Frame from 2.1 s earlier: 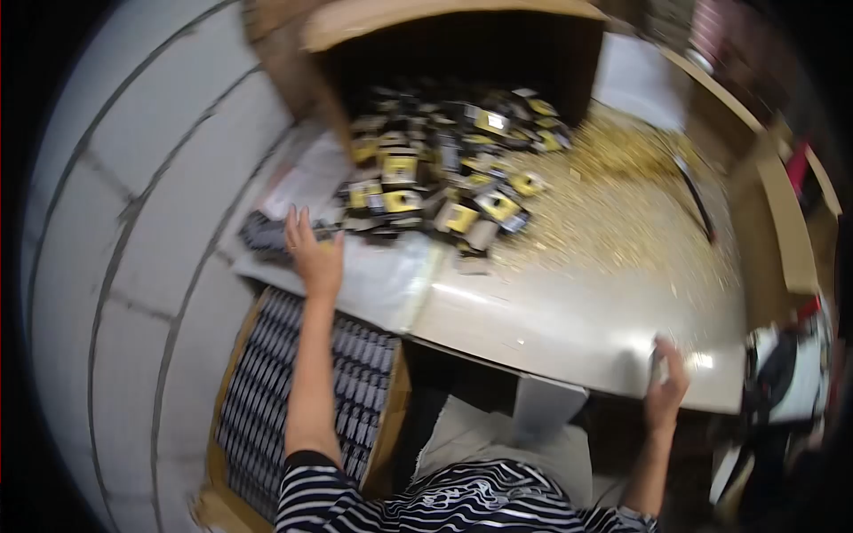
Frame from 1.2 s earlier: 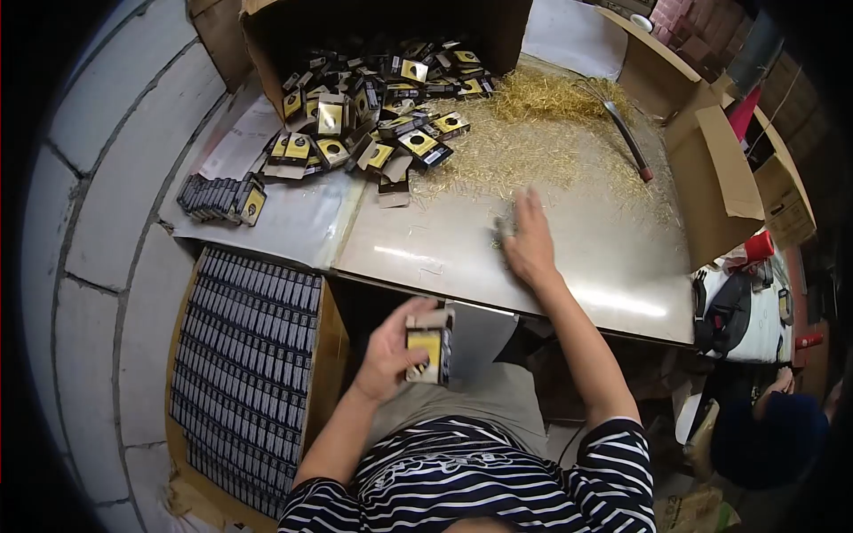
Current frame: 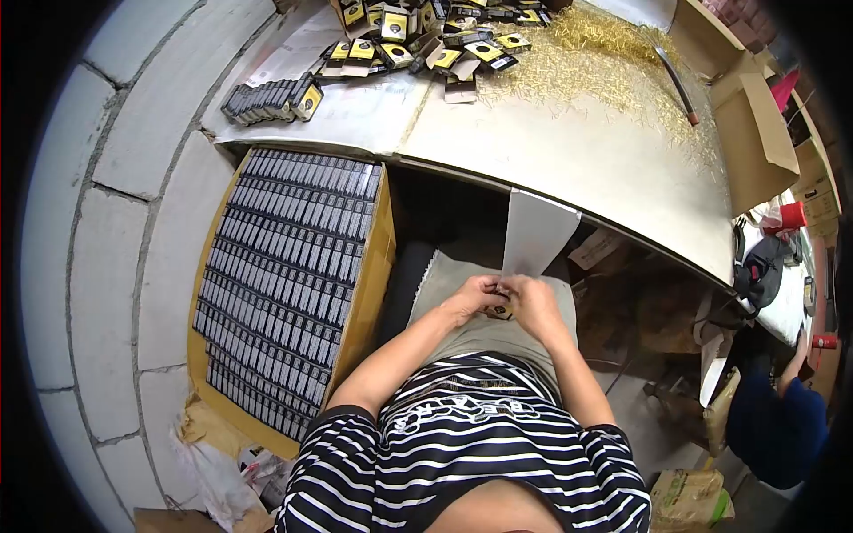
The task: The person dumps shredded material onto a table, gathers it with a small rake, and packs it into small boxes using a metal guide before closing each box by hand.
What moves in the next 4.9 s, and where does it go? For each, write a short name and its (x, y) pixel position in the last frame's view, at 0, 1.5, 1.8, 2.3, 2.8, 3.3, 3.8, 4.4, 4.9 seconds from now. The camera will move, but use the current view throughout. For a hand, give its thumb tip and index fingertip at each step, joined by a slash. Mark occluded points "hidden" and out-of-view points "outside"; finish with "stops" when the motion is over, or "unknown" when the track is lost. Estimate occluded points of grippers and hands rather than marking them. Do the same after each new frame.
small black and yellow box: (497, 305) (525, 245) (518, 253) (505, 239) (513, 236) (484, 180) (397, 127) (331, 93) (331, 93)
small black and yellow box: hidden hidden hidden hidden hidden hidden (363, 20) (461, 256) (508, 306)
bunch of gold pins: hidden hidden hidden hidden hidden hidden (568, 98) (568, 141) (540, 246)
left hand: (504, 305)/(511, 286) (550, 260)/(531, 200) (543, 263)/(538, 207) (533, 231)/(493, 160) (522, 224)/(494, 148) (470, 128)/(470, 112) (374, 32)/(382, 18) (468, 229)/(467, 215) (512, 304)/(518, 284)
right hand: (520, 290)/(510, 276) (588, 192)/(566, 181) (579, 205)/(554, 178) (535, 204)/(530, 197) (527, 182)/(520, 176) (497, 126)/(485, 120) (574, 121)/(574, 99) (588, 130)/(584, 113) (562, 244)/(552, 213)

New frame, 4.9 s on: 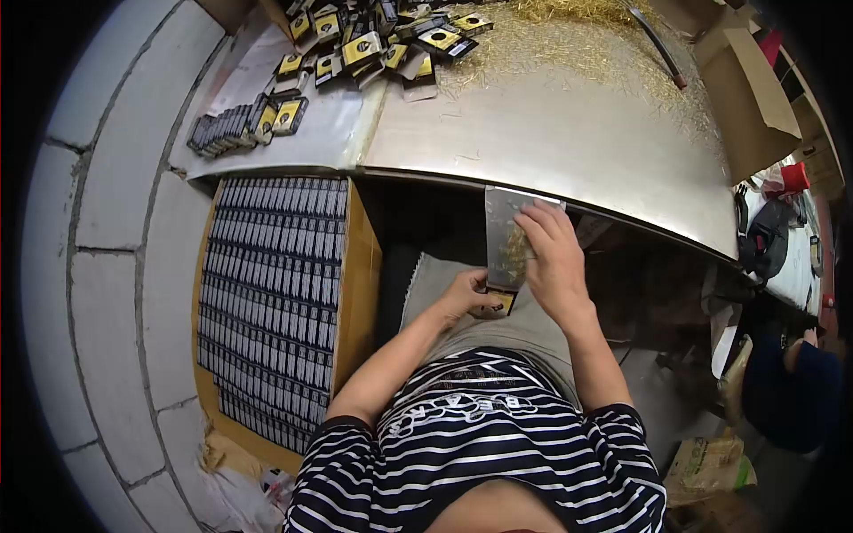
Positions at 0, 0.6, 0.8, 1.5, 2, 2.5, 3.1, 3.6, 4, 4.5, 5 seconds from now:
small black and yellow box: (497, 302) (491, 279) (503, 286) (491, 282) (498, 251) (301, 106) (284, 123) stops
small black and yellow box: hidden hidden hidden hidden hidden hidden (386, 45) (436, 249) (498, 305) (491, 302) (480, 273)
bunch of gold pins: (514, 251) (490, 259) (509, 268) hidden hidden hidden hidden hidden hidden hidden hidden
bunch of gold pins: hidden hidden hidden hidden hidden hidden (545, 83) (577, 116) (532, 226) (503, 277) hidden
left hand: (499, 302)/(504, 281) (488, 287)/(480, 257) (504, 305)/(490, 252) (497, 276)/(475, 219) (491, 212)/(486, 188) (311, 108)/(283, 82) (383, 22)/(395, 9) (447, 257)/(442, 219) (504, 290)/(507, 282) (495, 315)/(504, 287) (484, 289)/(469, 250)
right hand: (538, 245)/(523, 215) (525, 259)/(517, 243) (528, 247)/(490, 219) (509, 250)/(503, 241) (503, 216)/(496, 196) (564, 80)/(559, 62) (554, 119)/(552, 92) (593, 132)/(600, 104) (546, 223)/(538, 181) (510, 301)/(497, 286) (522, 276)/(512, 259)

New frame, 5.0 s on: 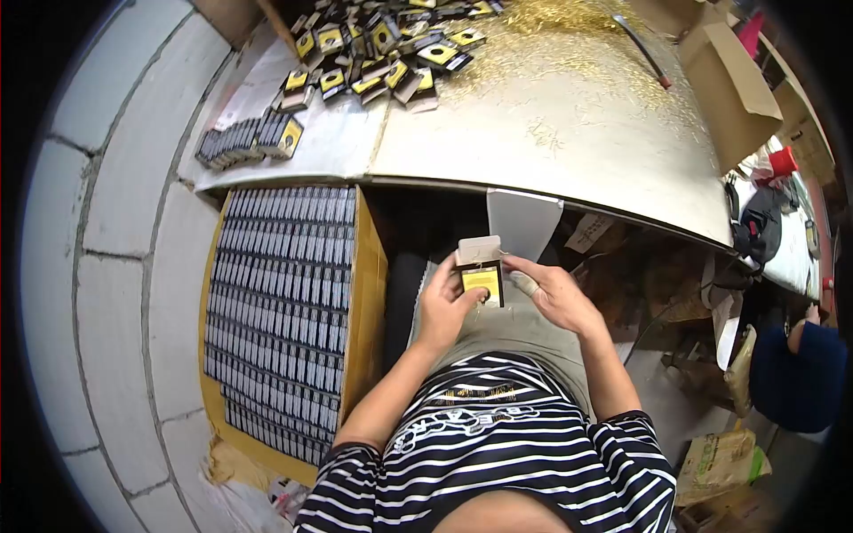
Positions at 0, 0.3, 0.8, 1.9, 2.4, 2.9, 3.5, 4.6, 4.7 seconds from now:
small black and yellow box: (481, 281) (487, 277) (487, 285) (427, 205) (294, 127) stops
small black and yellow box: hidden hidden hidden hidden (379, 66) (414, 92) (448, 293) (494, 315) (484, 328)
bunch of gold pins: (545, 136) (545, 136) (545, 136) (545, 136) (531, 77) (550, 118) (530, 140) hidden hidden
left hand: (485, 294)/(469, 256) (508, 295)/(491, 254) (500, 287)/(458, 233) (405, 174)/(395, 154) (366, 80)/(376, 55) (415, 113)/(397, 86) (456, 295)/(452, 266) (491, 316)/(505, 291) (489, 323)/(504, 301)
right hand: (522, 279)/(512, 263) (510, 246)/(482, 225) (492, 252)/(487, 244) (466, 201)/(461, 168) (541, 108)/(539, 87) (536, 137)/(549, 110) (543, 141)/(540, 127) (508, 297)/(495, 285) (502, 303)/(493, 293)

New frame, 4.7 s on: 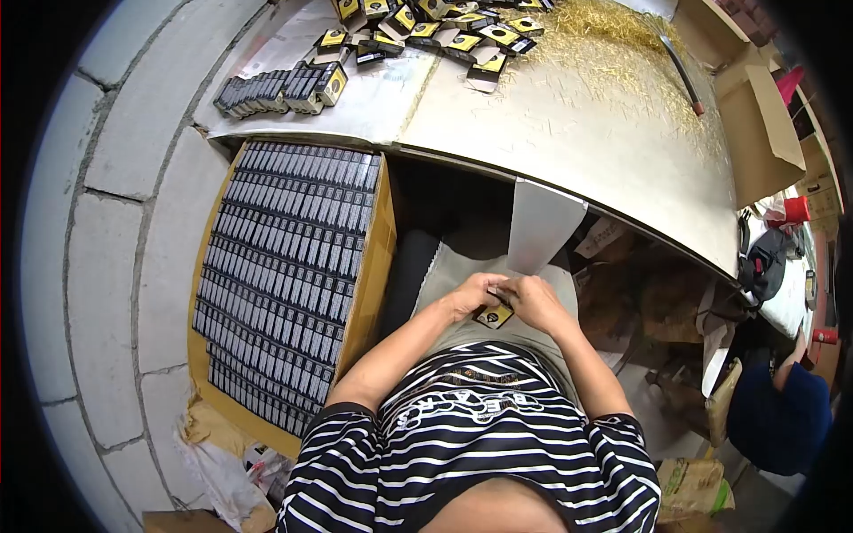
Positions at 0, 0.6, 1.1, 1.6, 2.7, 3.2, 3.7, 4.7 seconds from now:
small black and yellow box: (493, 312) (499, 268) (518, 229) (552, 213) (524, 234) (527, 234) (410, 163) (343, 87)
left hand: (499, 307)/(516, 287) (489, 264)/(508, 239) (513, 223)/(515, 203) (566, 225)/(562, 175) (547, 226)/(524, 152) (540, 220)/(530, 152) (390, 116)/(389, 98) (335, 29)/(322, 26)
right hand: (517, 289)/(508, 277) (510, 268)/(506, 260) (556, 204)/(551, 205) (601, 176)/(572, 132) (553, 189)/(547, 181) (547, 188)/(541, 181) (402, 106)/(401, 91) (374, 106)/(379, 68)

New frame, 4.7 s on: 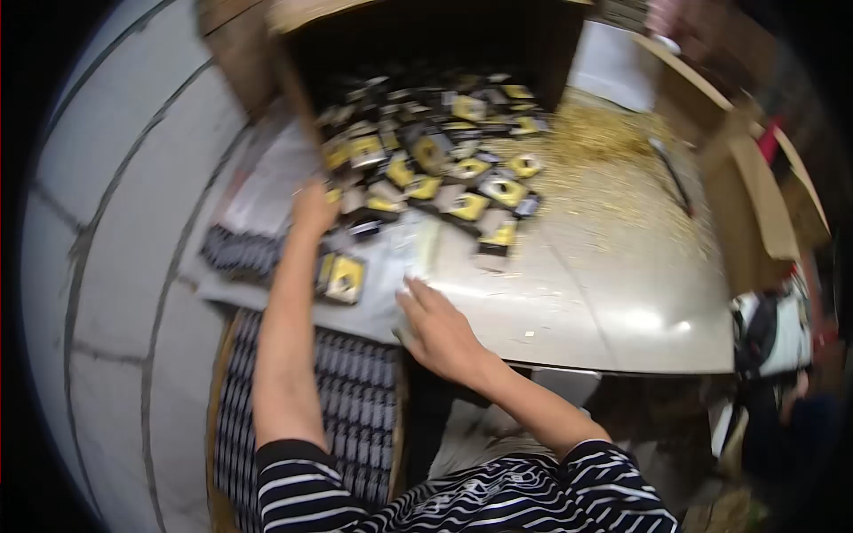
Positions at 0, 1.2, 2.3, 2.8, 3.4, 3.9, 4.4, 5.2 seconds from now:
small black and yellow box: (328, 199) (520, 451) (522, 440) (558, 399) (536, 432) (513, 437) (521, 433) (523, 430)
bunch of gold pins: hidden (571, 319) (524, 439) (577, 398) hidden hidden (540, 450) hidden
left hand: (339, 194)/(324, 186) (533, 457)/(534, 440) (523, 450)/(526, 436) (536, 441)/(526, 412) (559, 462)/(558, 439) (525, 452)/(530, 441) (539, 469)/(525, 440) (551, 452)/(518, 402)
right hand: (412, 331)/(411, 288) (562, 350)/(568, 318) (555, 446)/(549, 435) (592, 397)/(585, 388) (575, 435)/(577, 398) (540, 450)/(534, 443) (575, 431)/(540, 427) (557, 431)/(550, 423)

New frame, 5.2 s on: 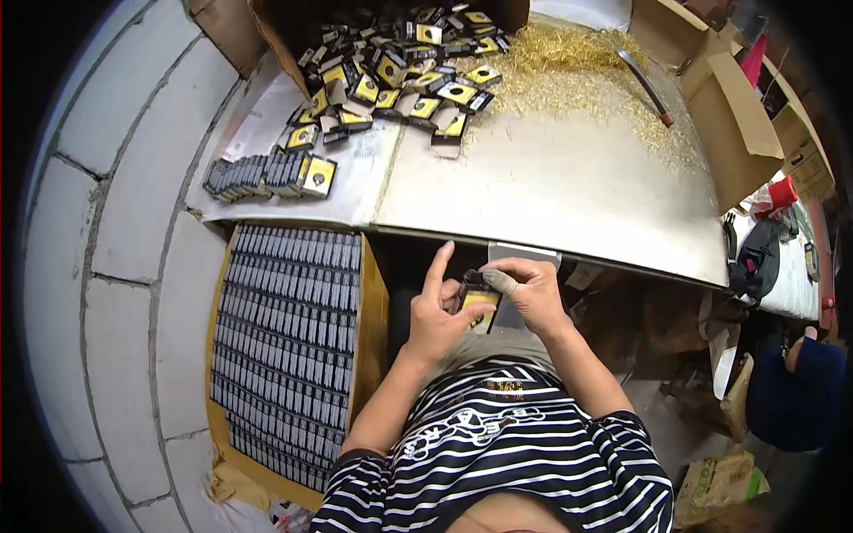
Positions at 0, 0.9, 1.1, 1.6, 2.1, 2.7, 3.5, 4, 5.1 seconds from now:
small black and yellow box: (478, 305) (333, 189) (333, 189) (333, 189) (333, 189) (333, 189) (333, 189) (333, 189) (325, 180)
small black and yellow box: hidden (338, 89) (361, 81) (451, 300) (505, 339) (494, 318) (500, 313) (489, 279) (332, 181)
bunch of gold pins: hidden (542, 122) (561, 147) (552, 194) (516, 288) hidden hidden hidden hidden
left hand: (489, 307)/(447, 245) (349, 117)/(351, 108) (368, 91)/(363, 87) (459, 303)/(455, 276) (502, 343)/(509, 318) (496, 328)/(487, 300) (511, 305)/(484, 249) (495, 270)/(471, 225) (329, 194)/(284, 183)
right hand: (489, 277)/(483, 270) (548, 137)/(547, 122) (571, 153)/(568, 137) (570, 181)/(569, 160) (537, 276)/(529, 254) (525, 293)/(510, 275) (511, 282)/(499, 279) (495, 247)/(489, 241) (320, 136)/(314, 144)

